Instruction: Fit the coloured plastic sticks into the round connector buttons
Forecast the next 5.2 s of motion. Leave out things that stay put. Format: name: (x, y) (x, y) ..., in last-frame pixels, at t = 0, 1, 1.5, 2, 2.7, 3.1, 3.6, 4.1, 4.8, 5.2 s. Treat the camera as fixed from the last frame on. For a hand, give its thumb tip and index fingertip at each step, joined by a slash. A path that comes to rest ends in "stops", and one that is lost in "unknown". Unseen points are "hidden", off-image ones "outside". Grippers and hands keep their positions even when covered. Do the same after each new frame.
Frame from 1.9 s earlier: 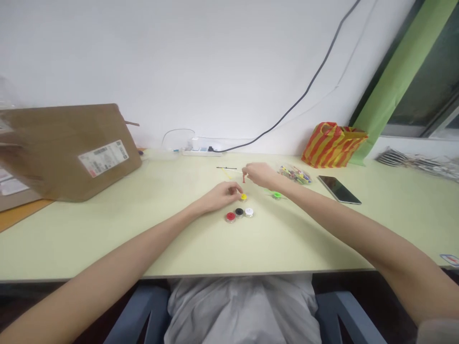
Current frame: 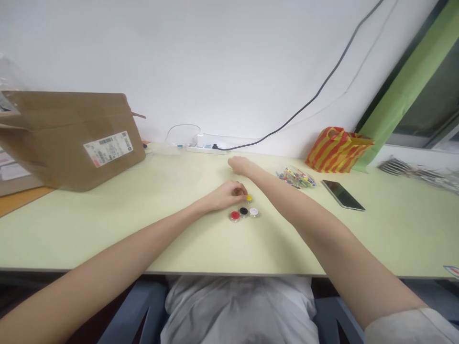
yellow round button: (249, 198) (249, 197) (249, 197) (249, 197) (249, 197) (249, 198) (249, 198) (271, 184) (281, 198) (284, 202)
yellow plastic stick: hidden (258, 175) (251, 187) (252, 193) (252, 194) (252, 195) (251, 195) (262, 184) (279, 201) (288, 204)
left hand: (251, 198)/(248, 199) (249, 186)/(243, 189) (249, 186)/(242, 194) (249, 192)/(240, 198) (249, 194)/(240, 201) (249, 196)/(240, 202) (248, 195)/(241, 203) (247, 185)/(237, 194) (256, 211)/(254, 205) (256, 204)/(251, 202)
right hand: (235, 169)/(232, 167) (254, 175)/(257, 177) (253, 188)/(254, 192) (252, 196)/(259, 198) (253, 197)/(260, 199) (252, 198)/(260, 200) (250, 197)/(252, 197) (264, 187)/(265, 188) (284, 204)/(280, 198) (282, 183)/(277, 184)

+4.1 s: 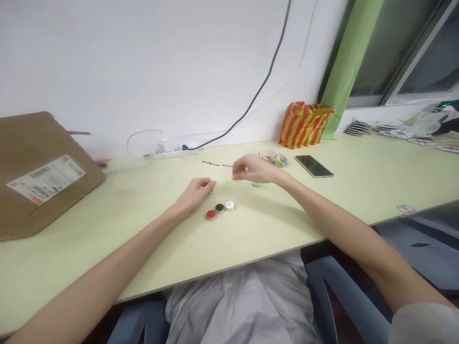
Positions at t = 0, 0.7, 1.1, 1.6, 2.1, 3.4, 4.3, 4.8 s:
yellow round button: (242, 176) (257, 186) (260, 189) stops
white round button: (229, 205) (230, 205) (227, 199) (232, 202) (227, 195) (230, 196) (224, 192) (223, 192)
yellow plastic stick: (231, 179) (252, 190) (262, 191) stops
white plastic stick: hidden hidden hidden hidden hidden (218, 170) (218, 184) (219, 191)
left hand: (218, 182)/(210, 194) (229, 207)/(229, 201) (230, 200)/(227, 199) (234, 204)/(230, 203) (229, 197)/(226, 197) (231, 199)/(229, 198) (228, 194)/(225, 193) (226, 193)/(227, 191)
right hand: (236, 180)/(237, 181) (260, 191)/(255, 187) (253, 172)/(250, 173) (242, 163)/(237, 163) (217, 164)/(214, 165) (220, 170)/(218, 169) (224, 187)/(223, 186) (225, 191)/(225, 192)

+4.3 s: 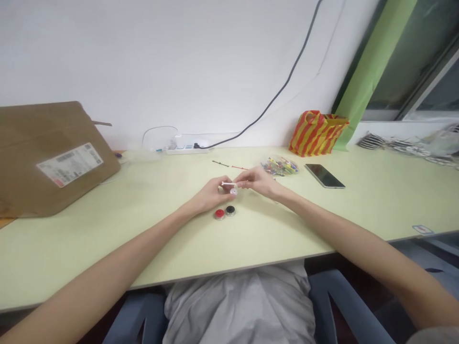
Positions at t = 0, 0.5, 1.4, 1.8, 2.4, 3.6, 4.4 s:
white round button: (233, 192) (233, 192) (234, 184) (232, 185) (232, 182) (233, 181) (261, 186)
white plastic stick: (229, 183) (229, 190) (230, 181) (228, 182) (228, 180) (228, 179) (256, 188)
left hand: (238, 195)/(234, 193) (237, 193)/(237, 191) (239, 190)/(238, 175) (239, 186)/(237, 172) (236, 185)/(234, 172) (237, 183)/(231, 170) (240, 201)/(244, 191)
right hand: (235, 187)/(233, 186) (235, 192)/(235, 192) (232, 185)/(235, 181) (232, 183)/(232, 183) (232, 182)/(236, 182) (230, 179)/(231, 182) (260, 189)/(261, 189)

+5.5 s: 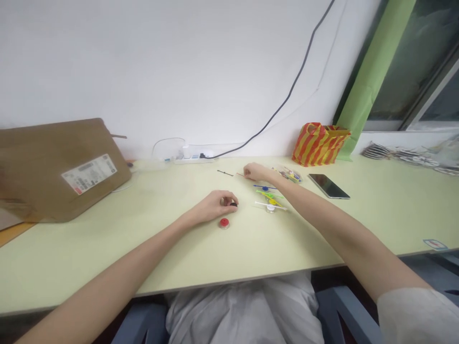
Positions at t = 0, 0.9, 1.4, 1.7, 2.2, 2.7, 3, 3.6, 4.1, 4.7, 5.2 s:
black plastic stick: (225, 173) (222, 173) (224, 178) (230, 171) (237, 193) (240, 201) stops
left hand: (238, 209)/(238, 207) (240, 212)/(243, 208) (242, 212)/(244, 209) (240, 204)/(242, 200) (234, 186)/(230, 198) (236, 198)/(229, 205) (237, 202)/(230, 208) (236, 204)/(230, 209) (238, 202)/(229, 208) (239, 201)/(231, 207) (236, 198)/(230, 206)
right hand: (248, 177)/(246, 177) (229, 174)/(227, 172) (229, 174)/(226, 174) (233, 172)/(233, 169) (236, 194)/(235, 196) (242, 204)/(247, 207) (244, 206)/(249, 209) (245, 206)/(249, 210) (245, 204)/(250, 208) (243, 203)/(247, 207) (244, 200)/(248, 205)

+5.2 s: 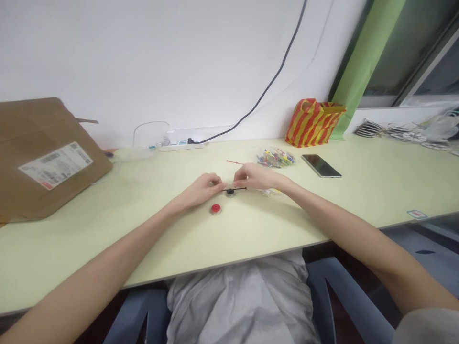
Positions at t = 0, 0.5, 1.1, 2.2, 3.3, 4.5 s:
black round button: (230, 192) (231, 194) (231, 194) (231, 194) (234, 194) (244, 188)
left hand: (227, 185)/(221, 192) (203, 166)/(207, 174) (209, 171)/(212, 178) (210, 172)/(214, 179) (211, 173)/(214, 181) (226, 197)/(222, 201)
right hand: (235, 186)/(240, 190) (229, 181)/(249, 194) (235, 179)/(236, 183) (230, 168)/(254, 187) (233, 193)/(231, 191) (242, 189)/(243, 188)

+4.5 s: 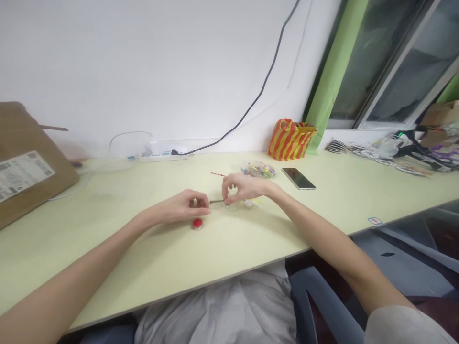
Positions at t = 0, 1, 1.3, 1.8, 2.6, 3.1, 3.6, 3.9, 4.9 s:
black round button: (227, 202) (239, 203) (239, 203) (239, 203) hidden hidden hidden hidden hidden
red round button: (197, 224) (199, 202) (202, 203) (207, 207) stops
black plastic stick: (222, 201) (240, 207) stops
red plastic stick: (218, 174) (220, 175) (219, 175) (211, 173) (206, 195) (210, 202) (210, 205) stops
left hand: (209, 212)/(205, 216) (207, 204)/(204, 205) (207, 206)/(210, 200) (212, 212)/(211, 208) (204, 193)/(190, 205) (210, 200)/(197, 212) (208, 203)/(194, 215) (209, 204)/(198, 214) (210, 206)/(197, 216)
right hand: (226, 203)/(227, 202) (223, 173)/(225, 172) (223, 175)/(222, 175) (217, 176)/(217, 176) (207, 197)/(212, 200) (216, 204)/(220, 208) stops

